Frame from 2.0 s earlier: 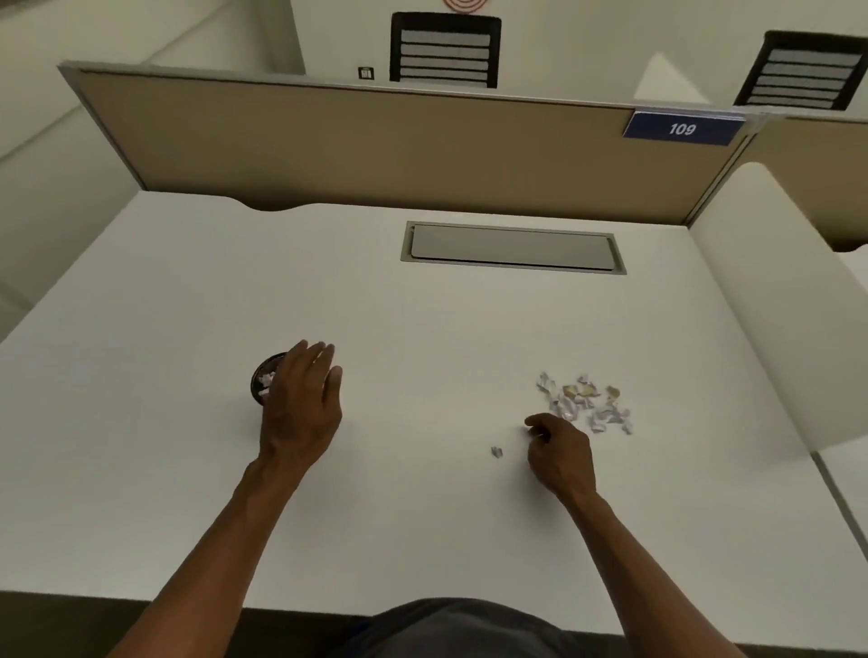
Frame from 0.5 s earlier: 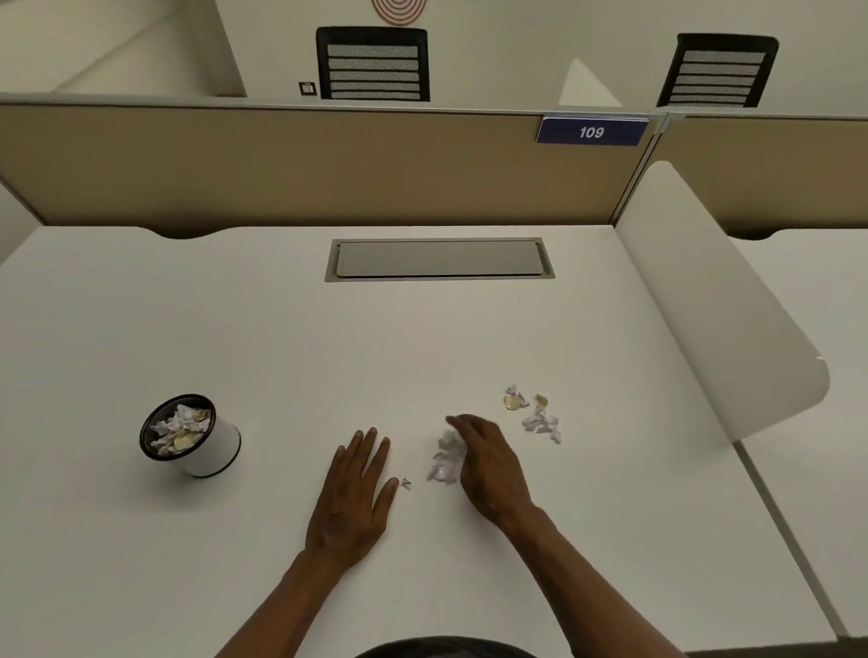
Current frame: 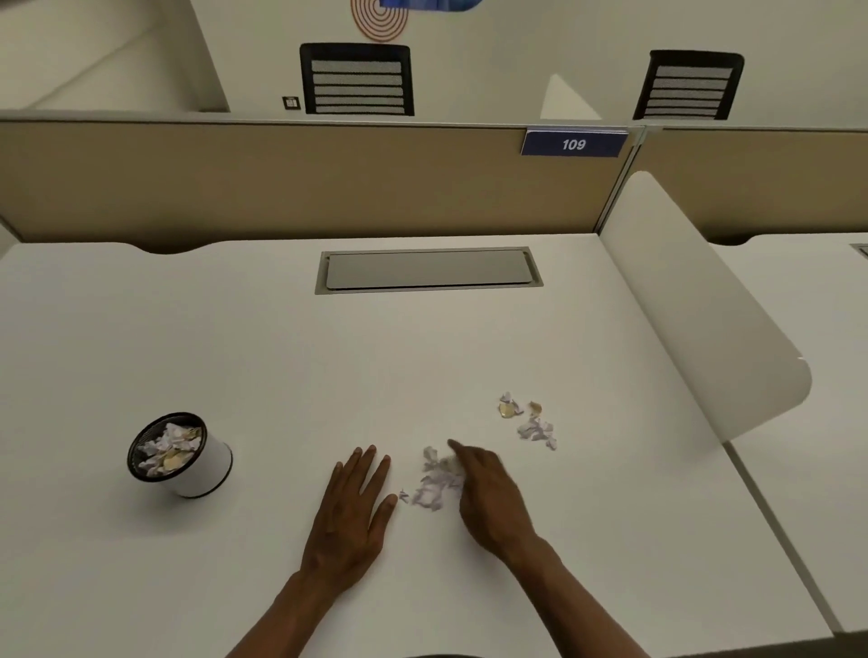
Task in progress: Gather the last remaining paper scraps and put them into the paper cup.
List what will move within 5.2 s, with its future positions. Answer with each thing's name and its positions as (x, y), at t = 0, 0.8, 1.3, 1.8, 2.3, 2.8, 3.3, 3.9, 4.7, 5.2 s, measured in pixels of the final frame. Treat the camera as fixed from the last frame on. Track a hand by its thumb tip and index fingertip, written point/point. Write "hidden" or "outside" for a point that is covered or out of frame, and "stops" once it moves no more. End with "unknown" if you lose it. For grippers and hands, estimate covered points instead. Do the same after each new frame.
bunch of white paper scraps: (435, 479) (416, 488) (419, 486) (408, 485) (354, 461) (201, 402) (151, 440) (163, 446) hidden hidden
left hand: (389, 497)/(384, 456) (413, 512)/(389, 454) (406, 511)/(414, 449) (406, 497)/(397, 500) (350, 468)/(352, 458) (200, 421)/(197, 411) (140, 453)/(127, 427) (198, 506)/(168, 436) (324, 499)/(299, 439) (403, 484)/(389, 438)
right hand: (473, 486)/(456, 440) (427, 490)/(423, 455) (407, 520)/(438, 466) (411, 489)/(414, 492) (357, 480)/(358, 467) (215, 422)/(218, 407) (167, 432)/(151, 397) (192, 495)/(171, 437) (348, 459)/(354, 411) (539, 458)/(559, 422)

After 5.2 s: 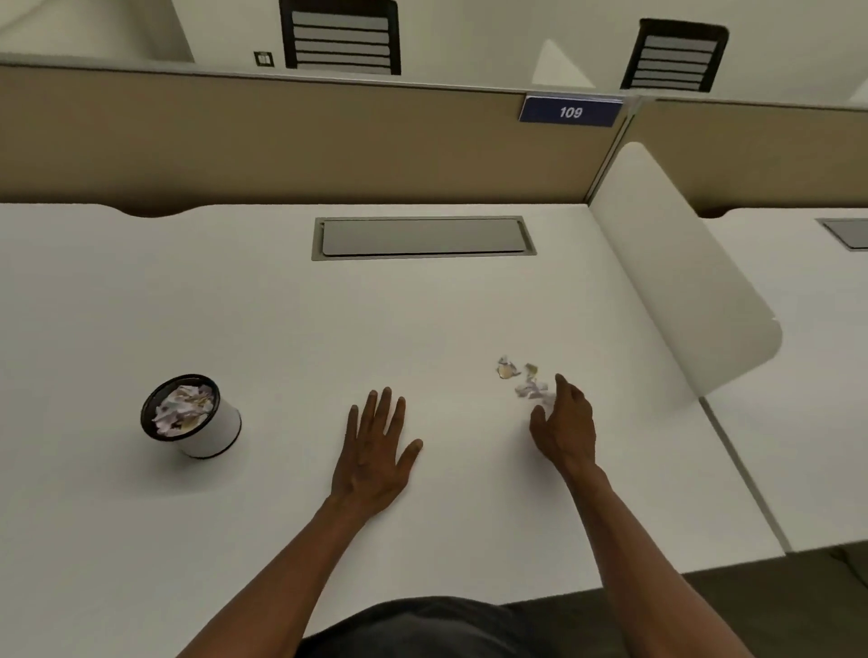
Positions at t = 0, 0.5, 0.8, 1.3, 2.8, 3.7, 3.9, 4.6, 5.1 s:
bunch of white and yellow paper scraps: (526, 380) (513, 380) (511, 382) (518, 390) (504, 402) (463, 396) (414, 349) (155, 374) (166, 404)
left hand: (414, 440)/(397, 398) (416, 440)/(400, 398) (416, 438)/(401, 398) (518, 370)/(517, 342) (500, 420)/(494, 377) (470, 403)/(459, 390) (418, 356)/(407, 343) (166, 383)/(147, 373) (178, 425)/(131, 380)
right hand: (539, 414)/(558, 381) (553, 404)/(551, 358) (543, 401)/(531, 353) (560, 429)/(562, 388) (510, 428)/(511, 390) (465, 401)/(459, 393) (417, 356)/(409, 346) (162, 378)/(160, 369) (191, 401)/(176, 356)

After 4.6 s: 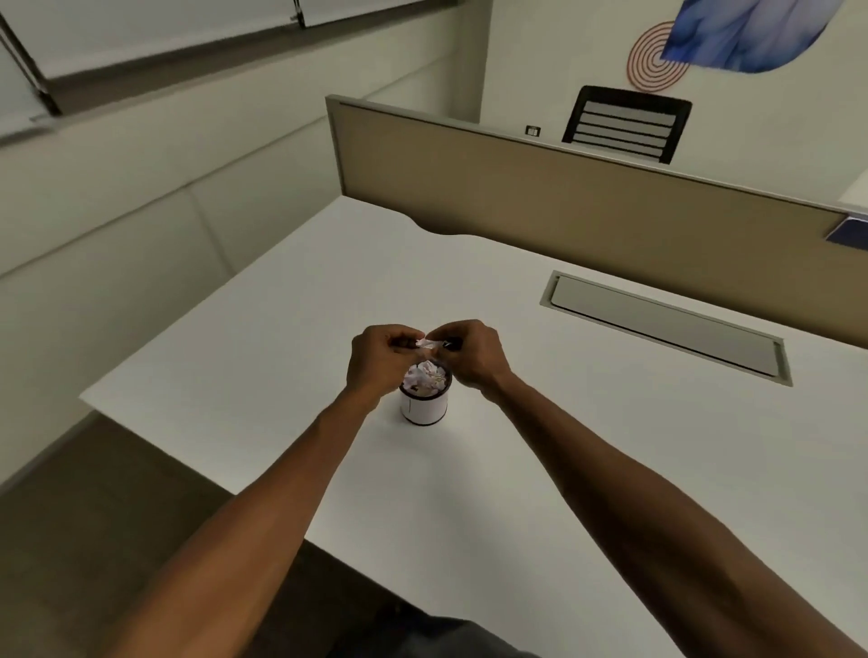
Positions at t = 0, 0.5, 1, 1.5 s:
bunch of white and yellow paper scraps: (427, 345) (419, 369) (422, 374) hidden
left hand: (434, 354)/(424, 341) (422, 388)/(405, 341) (434, 426)/(425, 372) (464, 411)/(452, 354)
right hand: (431, 349)/(430, 342) (436, 375)/(439, 337) (422, 409)/(424, 370) (495, 400)/(523, 360)

